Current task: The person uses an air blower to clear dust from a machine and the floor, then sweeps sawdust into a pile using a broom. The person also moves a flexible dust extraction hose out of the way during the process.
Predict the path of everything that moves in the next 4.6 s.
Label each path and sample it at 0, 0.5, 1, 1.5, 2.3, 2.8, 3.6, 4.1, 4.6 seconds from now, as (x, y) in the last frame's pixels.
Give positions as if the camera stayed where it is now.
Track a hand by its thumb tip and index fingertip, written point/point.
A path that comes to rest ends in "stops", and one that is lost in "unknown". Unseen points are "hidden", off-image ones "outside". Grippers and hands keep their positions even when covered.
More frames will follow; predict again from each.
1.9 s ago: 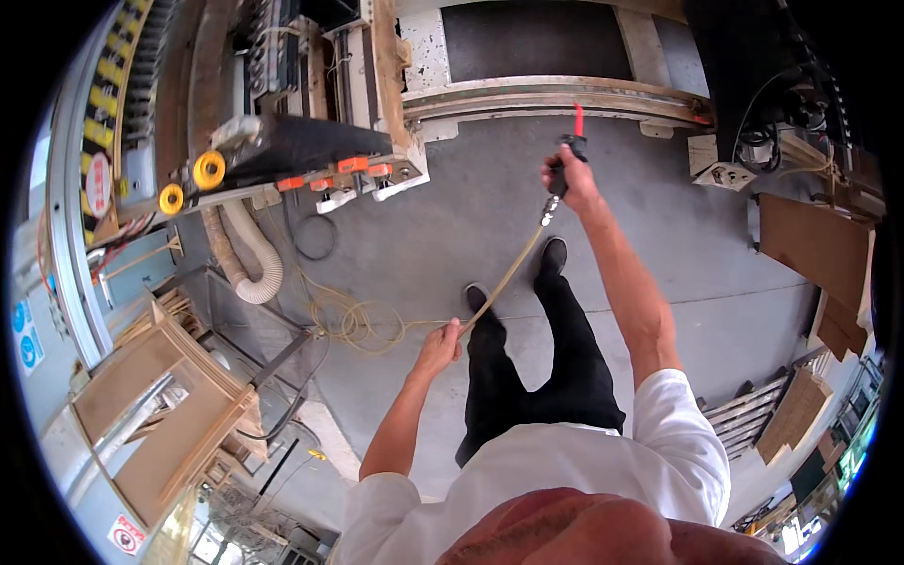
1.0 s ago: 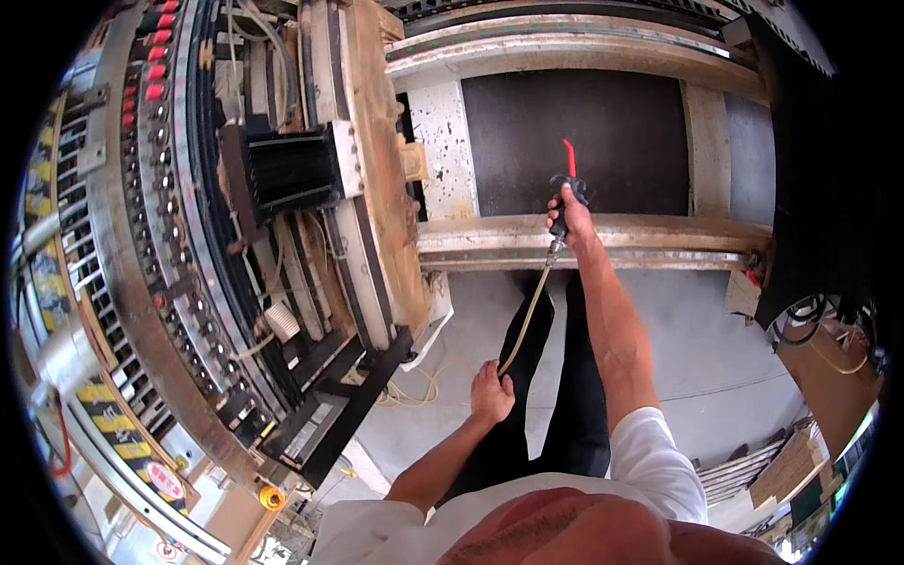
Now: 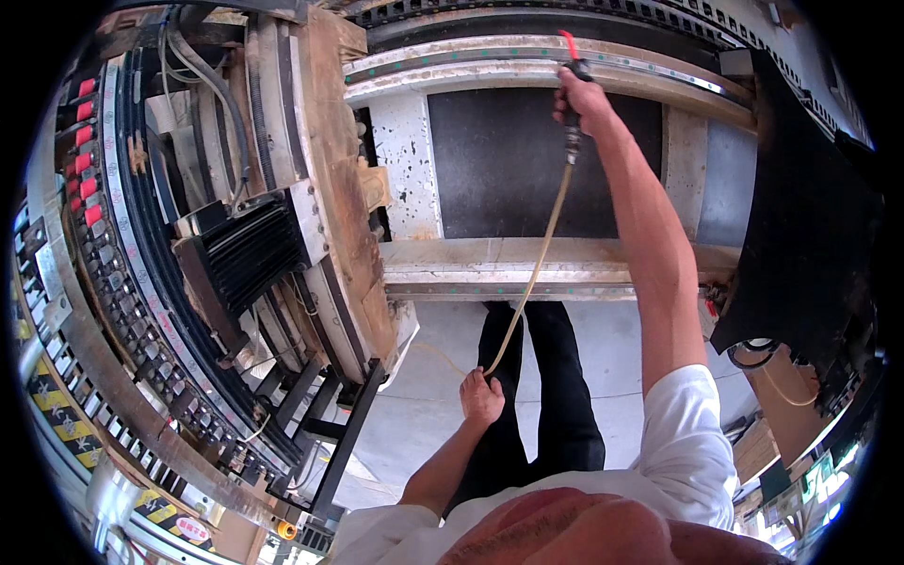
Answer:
air blow gun with red nozzle: (576, 78) (510, 72) (540, 58) (656, 199) (527, 260) (478, 209) (457, 245) (627, 236) (502, 222)
thin yellow air hose: (501, 353) (503, 370) (505, 366) (508, 359) (503, 437) (482, 411) (468, 434) (493, 405) (493, 438)
left hand: (494, 379)/(480, 367) (488, 380)/(477, 368) (484, 378)/(476, 366) (486, 375)/(479, 364) (483, 378)/(478, 365) (478, 383)/(474, 373) stops
right hand: (562, 69)/(561, 86) (495, 69)/(497, 90) (530, 69)/(543, 87) (667, 185)/(650, 192) (532, 240)/(522, 248) (472, 203)/(464, 214) (448, 238)/(446, 251) (614, 217)/(608, 226) (494, 217)/(494, 235)

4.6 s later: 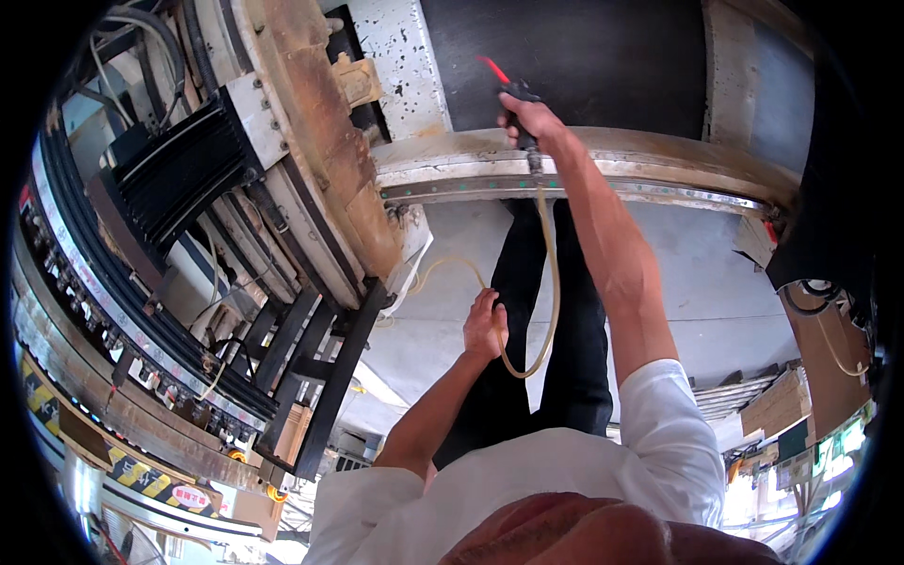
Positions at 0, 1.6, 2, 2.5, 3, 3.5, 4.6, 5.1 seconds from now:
air blow gun with red nozzle: (517, 102) (642, 40) (775, 169) (714, 173) (591, 280) (496, 323) (442, 266) (435, 247)
thin yellow air hose: (517, 374) (534, 343) (530, 291) (534, 371) (525, 428) (501, 413) (446, 384) (444, 385)
left hand: (501, 308)/(496, 294) (507, 301)/(505, 289) (507, 303)/(504, 289) (500, 306)/(495, 292) (506, 355)/(502, 345) (474, 389)/(472, 383) (471, 403)/(472, 401) (472, 401)/(472, 399)
right hand: (507, 96)/(508, 118) (629, 37)/(623, 49) (780, 153)/(768, 149) (717, 164)/(700, 176) (590, 278)/(583, 290) (507, 332)/(509, 324) (451, 275)/(454, 269) (445, 256)/(447, 249)

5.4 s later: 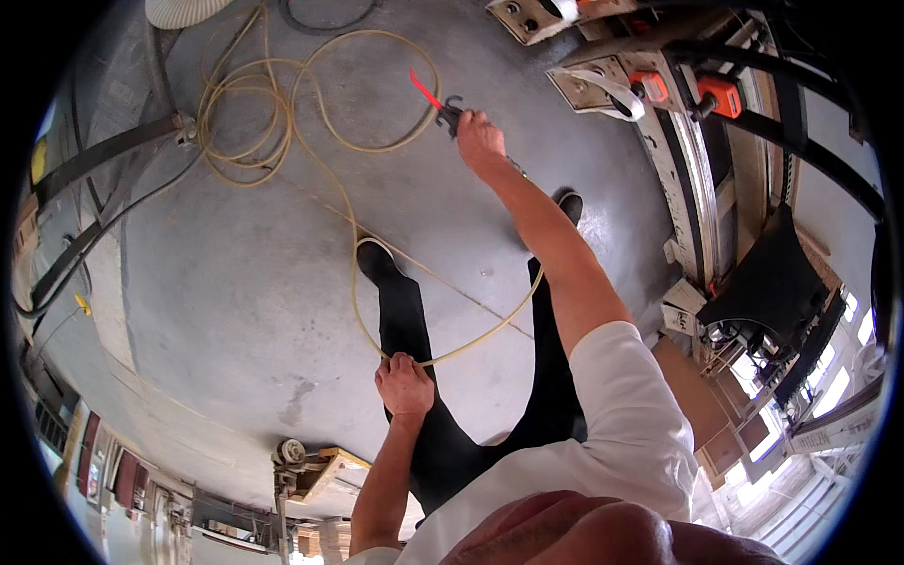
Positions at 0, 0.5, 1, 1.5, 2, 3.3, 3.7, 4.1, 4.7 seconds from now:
air blow gun with red nozzle: (451, 114) (462, 20) (429, 2) outside hidden hidden hidden hidden hidden
thin yellow air hose: (359, 318) (320, 298) (298, 291) (275, 405) (214, 346) hidden hidden hidden hidden
left hand: (414, 363)/(411, 359) (371, 344)/(372, 340) (356, 333)/(357, 332) (285, 404)/(287, 401) (212, 358)/(218, 355) unknown
right hand: (466, 130)/(471, 120) (461, 44)/(482, 35) (442, 27)/(464, 9) outside unknown

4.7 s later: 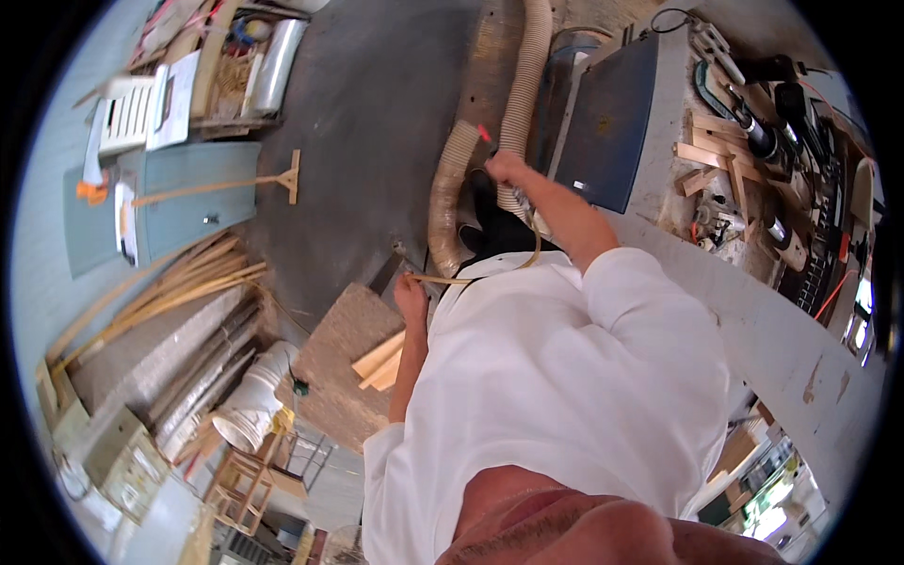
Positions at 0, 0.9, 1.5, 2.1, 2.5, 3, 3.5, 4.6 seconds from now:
air blow gun with red nozzle: (492, 148) (587, 135) (307, 238) (444, 45) (398, 32) outside outside outside
thin yellow air hose: (445, 280) (453, 178) (350, 197) (332, 175) (303, 100) (308, 36) outside outside
left hand: (408, 274)/(413, 275) (339, 121)/(338, 115) (322, 230)/(331, 233) (274, 165)/(281, 170) (247, 48)/(254, 48) (278, 28)/(279, 37) outside outside
right hand: (492, 170)/(495, 170) (578, 120)/(577, 128) (315, 244)/(326, 234) (446, 75)/(448, 70) (398, 54)/(399, 54) outside outside outside

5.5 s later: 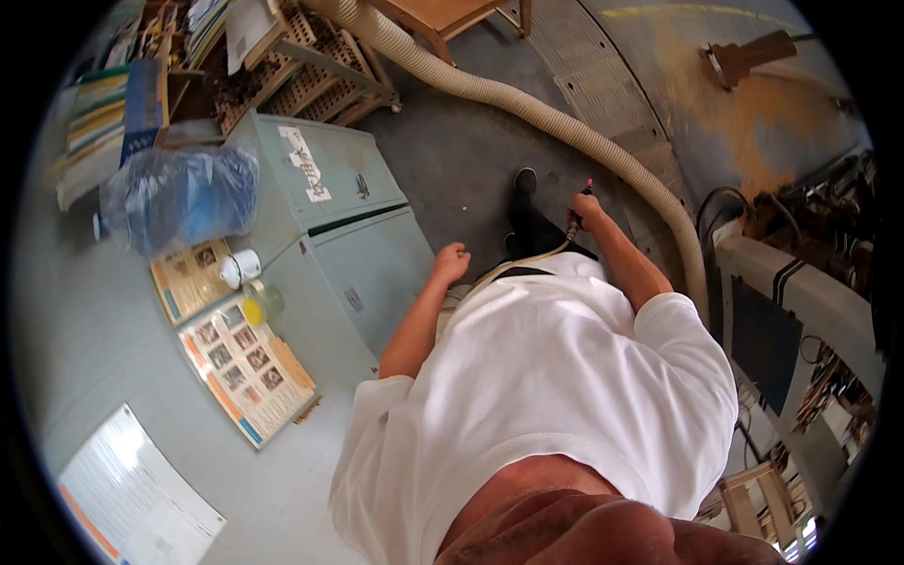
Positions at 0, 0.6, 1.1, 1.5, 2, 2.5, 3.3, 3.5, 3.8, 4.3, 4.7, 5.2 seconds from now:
air blow gun with red nozzle: (583, 198) (547, 199) (515, 188) (408, 93) (470, 143) (516, 200) (572, 251) (602, 250) (601, 207) (474, 73) (578, 134) (588, 160)
thin yellow air hose: (501, 268) (473, 251) (448, 200) (392, 163) (549, 262) (566, 288) (584, 325) (602, 325) (610, 322) (464, 168) (477, 179) (484, 182)
ribbed beige dust extraction hose: (544, 116) (544, 116) (511, 41) (463, 45) (456, 76) (522, 117) (564, 176) (582, 177) (611, 95) stops
left hand: (468, 254)/(462, 247) (463, 104)/(453, 100) (467, 98)/(450, 101) (449, 163)/(434, 155) (421, 194)/(409, 185) (426, 193)/(411, 185) (420, 196)/(410, 182) (420, 189)/(414, 172) (487, 197)/(478, 208) (470, 187)/(463, 202) (455, 178)/(455, 173) (452, 178)/(455, 176)
right hand: (570, 195)/(569, 200) (539, 197)/(533, 205) (506, 186)/(499, 191) (400, 96)/(409, 108) (459, 140)/(461, 151) (502, 200)/(499, 210) (563, 248)/(561, 259) (597, 243)/(595, 257) (588, 204)/(589, 215) (462, 88)/(473, 95) (562, 136)/(569, 146) (573, 158)/(573, 169)

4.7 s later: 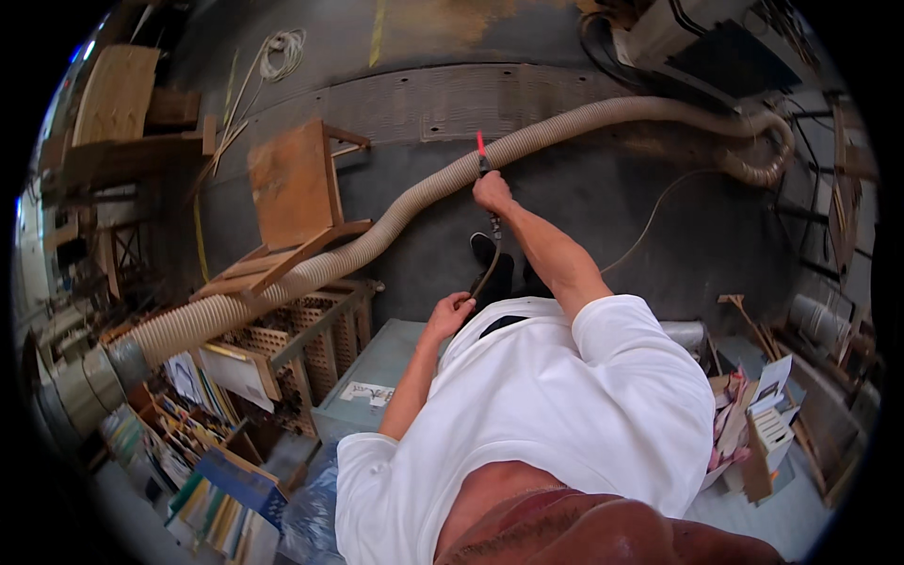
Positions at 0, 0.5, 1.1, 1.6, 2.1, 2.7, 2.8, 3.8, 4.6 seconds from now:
air blow gun with red nozzle: (484, 167) (513, 170) hidden hidden hidden hidden hidden hidden hidden
thin yellow air hose: (483, 280) (489, 274) (650, 245) (684, 228) (691, 299) (716, 290) (719, 289) hidden (729, 292)
left hand: (473, 300)/(469, 295) (471, 300)/(471, 294) (467, 276)/(464, 279) (450, 234)/(447, 233) (569, 120)/(566, 120) (655, 189)/(649, 185) (657, 189)/(651, 184) (765, 230)/(762, 228) (764, 260)/(761, 255)
right hand: (481, 184)/(492, 180) (505, 184)/(515, 187) (571, 219)/(574, 231) (664, 253)/(660, 259) (644, 285)/(635, 292) (699, 317)/(691, 316) (701, 317)/(694, 316) (738, 312)/(731, 308) (677, 286)/(674, 288)

